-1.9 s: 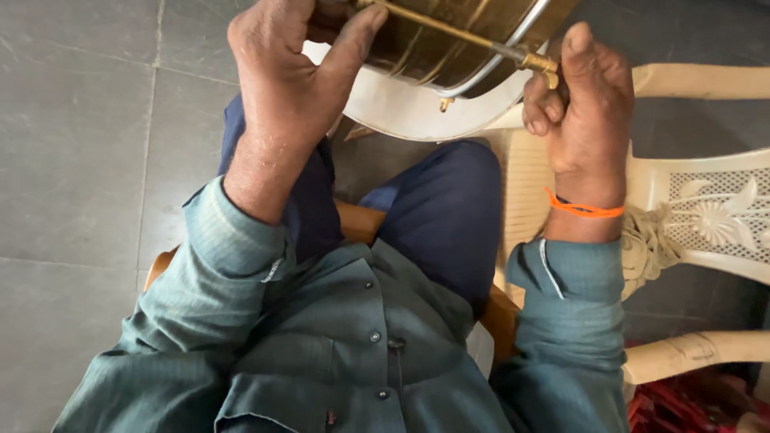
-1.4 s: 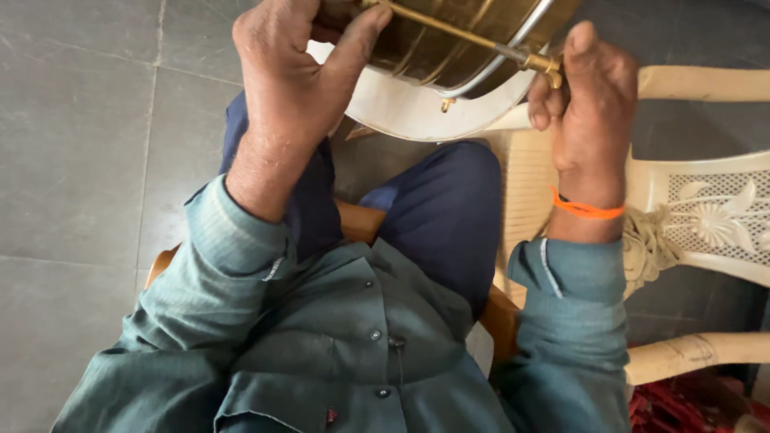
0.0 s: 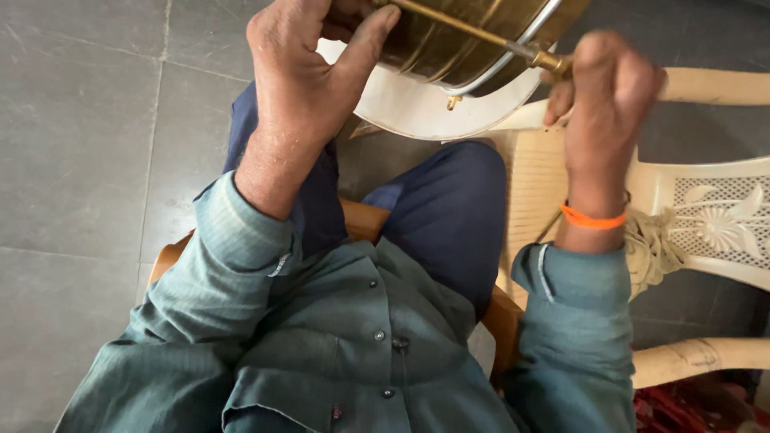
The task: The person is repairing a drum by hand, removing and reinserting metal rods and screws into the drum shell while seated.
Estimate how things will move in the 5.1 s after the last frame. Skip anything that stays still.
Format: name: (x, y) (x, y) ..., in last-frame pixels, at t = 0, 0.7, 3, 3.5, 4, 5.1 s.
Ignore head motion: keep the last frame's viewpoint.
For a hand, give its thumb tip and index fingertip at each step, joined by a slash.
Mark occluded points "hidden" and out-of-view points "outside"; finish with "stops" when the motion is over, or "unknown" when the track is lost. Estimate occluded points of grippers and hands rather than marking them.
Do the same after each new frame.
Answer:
brass drum: (463, 36) (464, 36) (456, 41) (454, 47) hidden (482, 56)
brass tension rod: (463, 26) (467, 26) (480, 28) (485, 33) hidden (524, 49)
left hand: (392, 14)/(372, 1) (403, 43)/(361, 3) (379, 14)/(358, 1) (377, 25)/(360, 10) (446, 78)/(430, 47) (449, 104)/(433, 80)
right hand: (588, 45)/(579, 91) (577, 57)/(566, 60) (548, 60)/(551, 81) (547, 72)/(584, 66) (478, 63)/(514, 58) (514, 81)/(574, 64)

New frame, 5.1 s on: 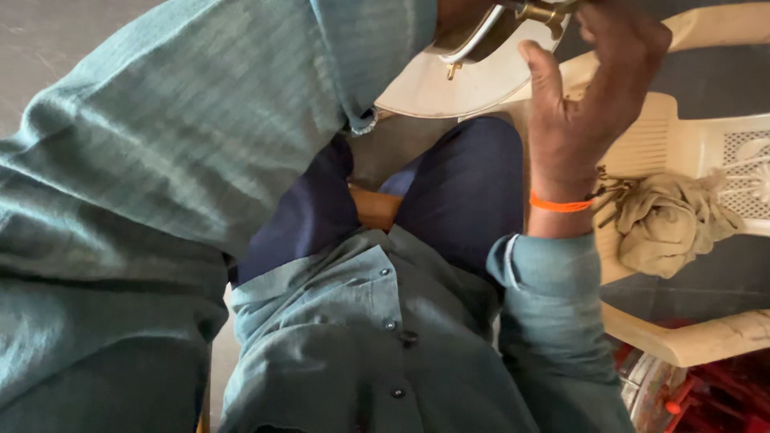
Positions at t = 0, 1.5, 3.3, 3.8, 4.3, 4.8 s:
brass drum: (481, 24) outside outside outside outside outside
brass tension rod: (525, 10) outside outside stops
brass T-shaped tuning key: (555, 17) (574, 31) (564, 1) stops
left hand: (449, 81)/(430, 57) (402, 123)/(368, 96) outside outside outside outside
right hand: (521, 47)/(585, 19) (546, 35)/(577, 19) (576, 29)/outside outside outside (565, 28)/outside

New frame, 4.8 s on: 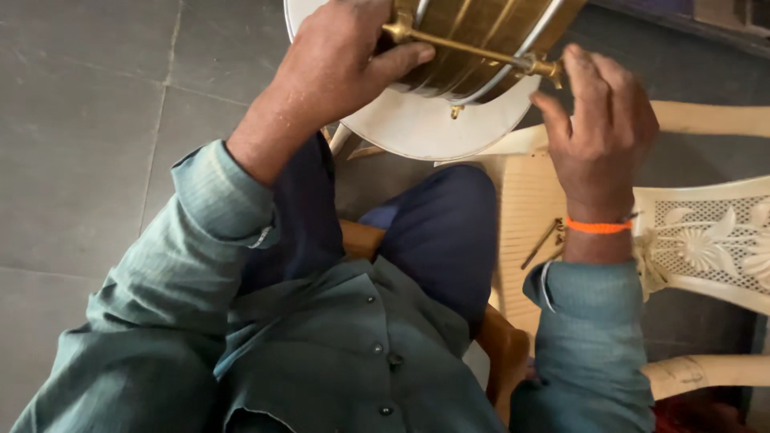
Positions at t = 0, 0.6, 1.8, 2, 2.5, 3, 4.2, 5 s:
brass drum: (475, 42) (468, 47) (489, 27) (481, 17) outside outside outside outside
brass tension rod: (469, 49) (463, 51) (468, 53) (467, 54) (458, 64) (449, 77) (457, 73) (465, 58)
brass T-shaped tuning key: (553, 71) (548, 74) (550, 70) (553, 71) (548, 76) (531, 88) (535, 95) (548, 82)
left hand: (423, 55)/(393, 27) (420, 57)/(383, 29) (415, 75)/(386, 49) (409, 78)/(374, 56) (404, 85)/(376, 59) (394, 96)/(367, 68) outside outside
right hand: (534, 100)/(576, 57) (571, 38)/(550, 87) (514, 103)/(560, 54) (520, 91)/(562, 45) (522, 91)/(543, 72) (544, 70)/(522, 115) (550, 6)/outside (579, 76)/(551, 65)

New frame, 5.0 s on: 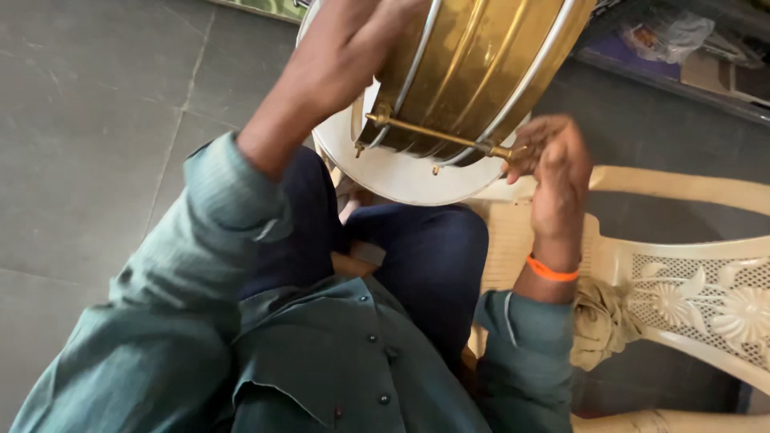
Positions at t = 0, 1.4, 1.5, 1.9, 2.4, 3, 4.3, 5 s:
brass drum: (475, 72) (490, 35) (501, 32) (472, 26) (489, 52) (487, 61) (487, 45) (474, 49)
brass tension rod: (438, 135) (427, 88) (427, 88) (427, 88) (427, 88) (427, 88) (428, 150) (429, 152)
left hand: (417, 9)/(405, 27) (435, 19)/(393, 15) (424, 30)/(392, 28) (391, 13)/(361, 36) (439, 58)/(411, 61) (410, 32)/(399, 79) (371, 137)/(359, 119) outside

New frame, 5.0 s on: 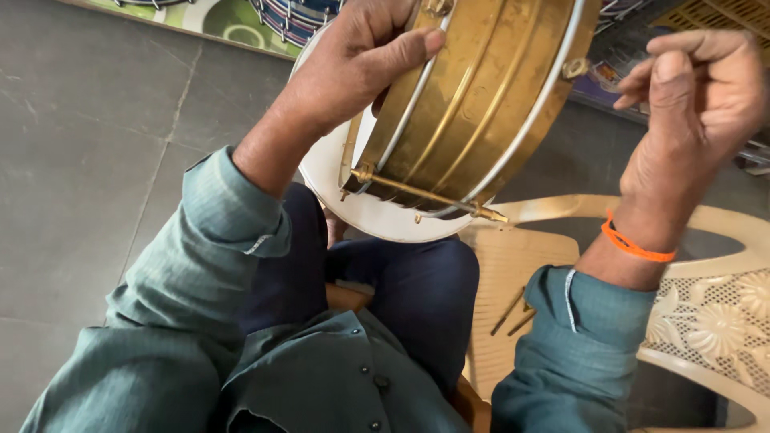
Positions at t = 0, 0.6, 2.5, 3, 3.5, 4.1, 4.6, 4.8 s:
brass drum: (469, 102) (488, 104) (471, 107) (483, 100) (471, 102) (469, 118) stops
left hand: (433, 40)/(427, 58) (446, 73)/(407, 81) (450, 19)/(402, 43) (512, 7)/(467, 20) (475, 1)/(434, 17) (462, 41)/(430, 60) (456, 33)/(429, 56) (455, 38)/(434, 56)
right hand: (670, 61)/(662, 66) (544, 126)/(541, 107) unknown

